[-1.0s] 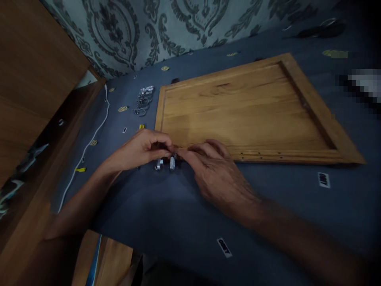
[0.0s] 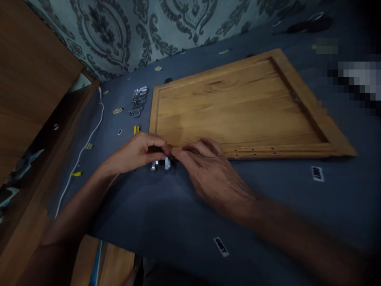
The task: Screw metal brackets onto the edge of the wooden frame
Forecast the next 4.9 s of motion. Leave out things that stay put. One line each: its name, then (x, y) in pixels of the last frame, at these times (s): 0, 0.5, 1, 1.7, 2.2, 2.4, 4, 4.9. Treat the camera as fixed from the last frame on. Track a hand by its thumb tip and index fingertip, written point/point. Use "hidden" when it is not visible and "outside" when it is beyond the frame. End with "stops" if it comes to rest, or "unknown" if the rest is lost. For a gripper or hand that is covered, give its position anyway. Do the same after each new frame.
yellow and black screwdriver: (136, 130) (136, 130) (136, 130) (136, 130) (136, 130) (136, 130) (118, 129) (128, 129)
left hand: (169, 156)/(168, 158) (166, 154)/(163, 157) (175, 170)/(167, 154) (175, 171)/(170, 155) (175, 170)/(169, 155) (170, 164)/(165, 151) (129, 119)/(124, 118) (137, 126)/(126, 115)
right hand: (193, 163)/(169, 158) (190, 163)/(171, 162) (194, 163)/(171, 159) (188, 164)/(169, 162) (187, 162)/(170, 163) (189, 163)/(168, 163) (191, 165)/(169, 165) (183, 166)/(169, 164)

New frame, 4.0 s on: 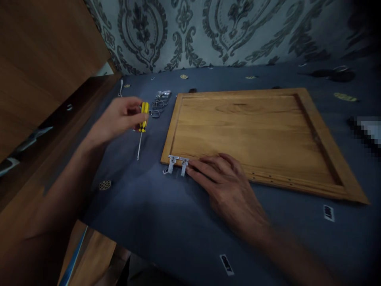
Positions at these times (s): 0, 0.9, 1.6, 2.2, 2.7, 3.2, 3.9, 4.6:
yellow and black screwdriver: (143, 126) (174, 134) (174, 134) (174, 135) (174, 136) (174, 136) (175, 140) (175, 142)
left hand: (156, 119)/(148, 116) (184, 132)/(174, 119) (184, 133)/(175, 118) (184, 134)/(177, 119) (181, 137)/(177, 118) (179, 135)/(179, 115) (179, 144)/(183, 116) (174, 144)/(194, 111)
right hand: (206, 177)/(183, 172) (197, 176)/(184, 172) stops

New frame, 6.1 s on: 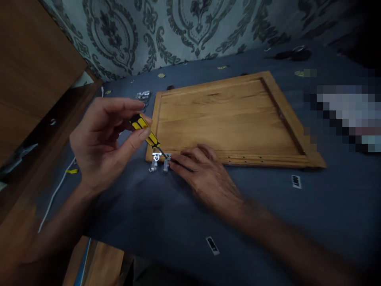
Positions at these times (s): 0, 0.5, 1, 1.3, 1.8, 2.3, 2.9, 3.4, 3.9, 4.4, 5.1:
left hand: (148, 129)/(145, 101) (156, 133)/(152, 102) (145, 133)/(136, 107) (149, 137)/(136, 111) (147, 140)/(133, 116) (148, 140)/(134, 114) (146, 138)/(133, 113) (147, 138)/(139, 112) (147, 141)/(136, 115) (150, 141)/(140, 117) (156, 141)/(149, 106)

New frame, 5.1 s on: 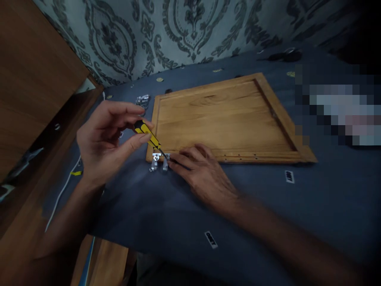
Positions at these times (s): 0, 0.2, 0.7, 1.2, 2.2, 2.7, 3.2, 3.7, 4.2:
left hand: (154, 141)/(146, 110) (153, 136)/(148, 115) (152, 139)/(148, 118) (149, 137)/(142, 114) (147, 136)/(138, 116) (146, 136)/(139, 117) (145, 136)/(138, 115) (144, 137)/(137, 115) (148, 142)/(146, 119)

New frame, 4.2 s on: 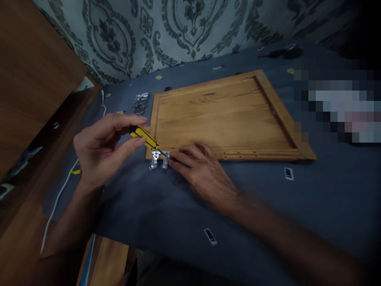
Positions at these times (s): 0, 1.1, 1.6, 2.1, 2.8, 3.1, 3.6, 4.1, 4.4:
left hand: (147, 140)/(145, 116) (148, 138)/(145, 118) (141, 139)/(138, 117) (140, 132)/(128, 118) (145, 135)/(136, 119) (147, 139)/(147, 117) (155, 146)/(161, 127) (151, 143)/(158, 122) (144, 134)/(150, 113)

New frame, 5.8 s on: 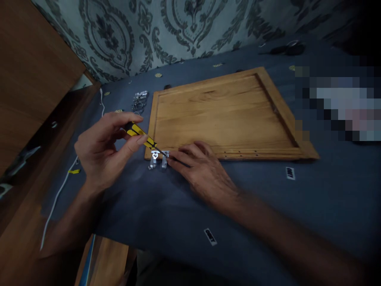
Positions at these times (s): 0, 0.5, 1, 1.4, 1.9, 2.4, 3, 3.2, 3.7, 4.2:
left hand: (144, 133)/(144, 116) (146, 138)/(146, 111) (152, 136)/(153, 118) (149, 136)/(159, 114) (154, 138)/(149, 114) (148, 140)/(150, 117) (142, 130)/(137, 114) (146, 133)/(140, 117) (152, 139)/(146, 121) (160, 145)/(154, 126)

